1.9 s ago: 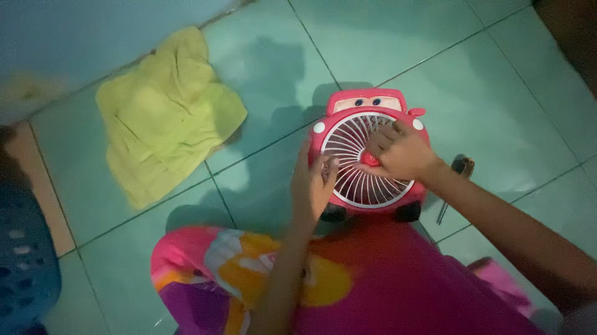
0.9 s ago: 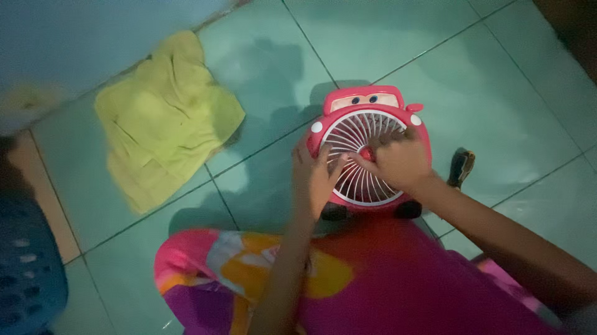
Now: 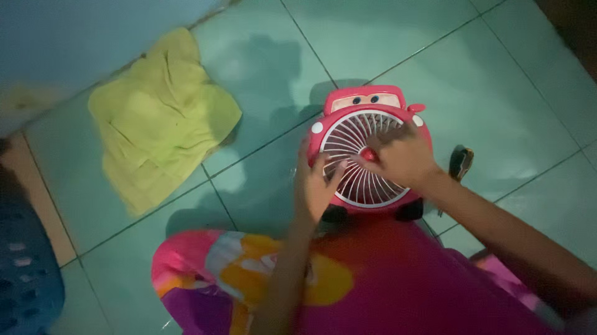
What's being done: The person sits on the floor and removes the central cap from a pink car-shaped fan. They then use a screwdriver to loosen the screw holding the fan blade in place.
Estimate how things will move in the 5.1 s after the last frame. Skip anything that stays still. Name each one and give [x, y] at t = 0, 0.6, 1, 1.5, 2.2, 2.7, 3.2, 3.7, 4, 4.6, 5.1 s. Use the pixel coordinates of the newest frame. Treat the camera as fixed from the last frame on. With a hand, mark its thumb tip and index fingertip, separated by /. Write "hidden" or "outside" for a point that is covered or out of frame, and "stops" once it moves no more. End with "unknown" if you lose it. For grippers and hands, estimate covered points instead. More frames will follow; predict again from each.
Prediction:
left hand: [345, 164]/[327, 155] [347, 172]/[330, 159] [352, 177]/[329, 160] [348, 173]/[328, 159] [347, 173]/[327, 160] [346, 173]/[328, 161] [348, 174]/[329, 163] [349, 175]/[330, 161] [347, 173]/[330, 160] [348, 177]/[323, 145] [349, 170]/[328, 152]
right hand: [358, 162]/[376, 148] [363, 166]/[382, 151] [361, 170]/[375, 152] [364, 162]/[379, 149] [369, 165]/[376, 148] [356, 164]/[382, 156] [369, 175]/[374, 149] [370, 157]/[379, 138] [369, 152]/[379, 135] [369, 173]/[372, 150] [362, 172]/[380, 149]

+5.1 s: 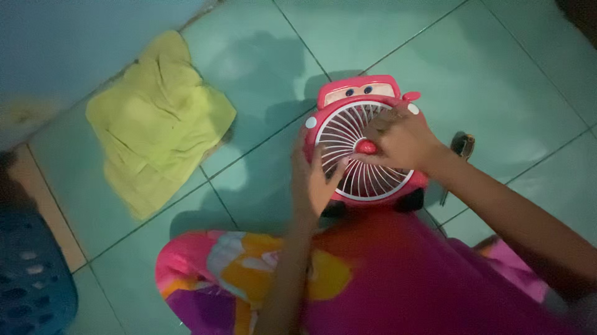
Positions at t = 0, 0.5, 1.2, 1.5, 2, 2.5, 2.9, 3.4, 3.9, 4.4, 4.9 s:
small red fan cap: [367, 148] [365, 147] [367, 145] [365, 149] [366, 150] [368, 146] [365, 145] [369, 150] [368, 147] [364, 147] [354, 150]
left hand: [345, 160]/[323, 143] [354, 171]/[325, 151] [353, 172]/[321, 143] [353, 174]/[323, 146] [357, 174]/[324, 148] [351, 168]/[326, 149] [351, 166]/[324, 143] [356, 170]/[325, 150] [332, 151]/[294, 135] [313, 150]/[301, 138] [301, 150]/[287, 146]
right hand: [359, 161]/[375, 137] [362, 157]/[371, 134] [352, 152]/[372, 136] [355, 158]/[365, 136] [361, 145]/[368, 121] [356, 153]/[367, 129] [351, 148]/[376, 144] [368, 162]/[368, 139] [356, 149]/[376, 137] [353, 150]/[370, 138] [343, 154]/[360, 142]

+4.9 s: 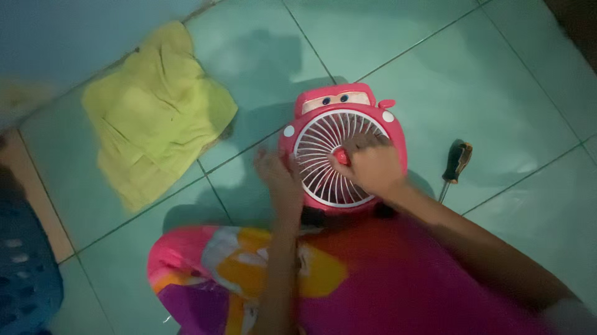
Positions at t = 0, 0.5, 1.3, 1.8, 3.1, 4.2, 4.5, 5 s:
left hand: [292, 154]/[278, 149] [295, 151]/[283, 137] [298, 137]/[289, 125] [298, 142]/[290, 126] [319, 185]/[296, 168] [302, 152]/[289, 138] [301, 153]/[288, 139] [309, 155]/[288, 138]
right hand: [332, 160]/[349, 149] [333, 160]/[351, 151] [333, 156]/[352, 149] [336, 155]/[355, 145] [345, 141]/[363, 141] [343, 171]/[350, 148] [357, 172]/[349, 151] [344, 167]/[350, 155]

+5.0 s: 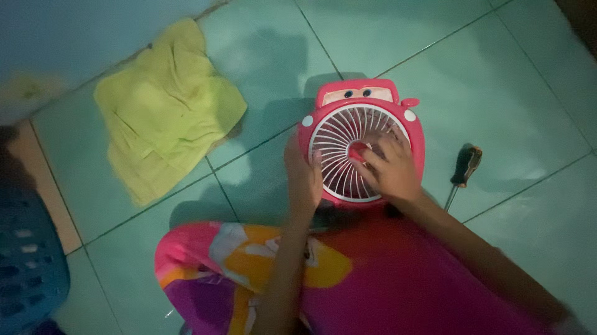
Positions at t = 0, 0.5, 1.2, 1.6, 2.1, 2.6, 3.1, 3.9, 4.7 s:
right hand: [354, 164]/[360, 151] [365, 164]/[362, 150] [357, 165]/[364, 152] [352, 162]/[365, 149] [369, 168]/[364, 155] [358, 163]/[368, 154] [351, 163]/[362, 151] [357, 168]/[360, 152] [351, 165]/[361, 145]

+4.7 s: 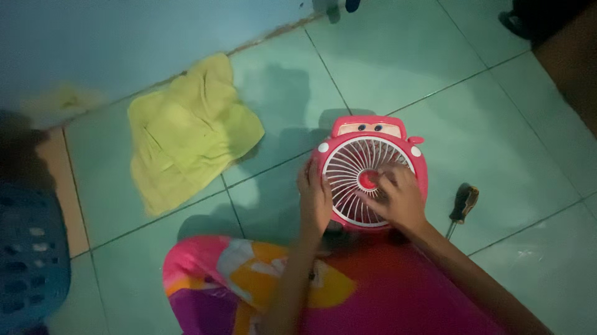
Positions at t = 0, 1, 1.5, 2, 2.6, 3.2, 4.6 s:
small red fan cap: [368, 180] [371, 183] [369, 184] [370, 185] [368, 184] [370, 185] [384, 175]
right hand: [361, 194]/[372, 177] [364, 194]/[374, 184] [368, 198]/[377, 185] [369, 200]/[371, 183] [365, 201]/[378, 183] [366, 196]/[378, 179] [383, 183]/[391, 171]

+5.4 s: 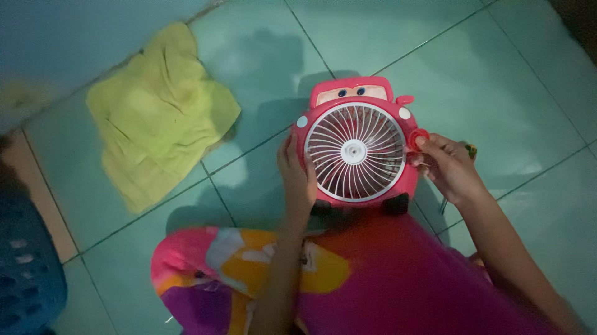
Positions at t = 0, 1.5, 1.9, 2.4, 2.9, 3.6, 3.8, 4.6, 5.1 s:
black and yellow screwdriver: [468, 156] [468, 156] [467, 173] hidden [391, 132] [337, 151] [321, 148] [336, 131] [358, 125]
left hand: [308, 154]/[292, 134] [308, 157]/[291, 139] [308, 157]/[291, 139] [305, 157]/[290, 140] [305, 160]/[290, 141] [324, 160]/[340, 140] [347, 161]/[344, 138] [359, 159]/[349, 143] [354, 157]/[338, 127]
right hand: [419, 141]/[414, 146] [482, 150]/[478, 149] [451, 164]/[465, 172] [497, 109]/[478, 122] [386, 130]/[395, 124] [358, 160]/[355, 132] [353, 139]/[373, 124] [343, 147]/[369, 134] [355, 135]/[368, 108]

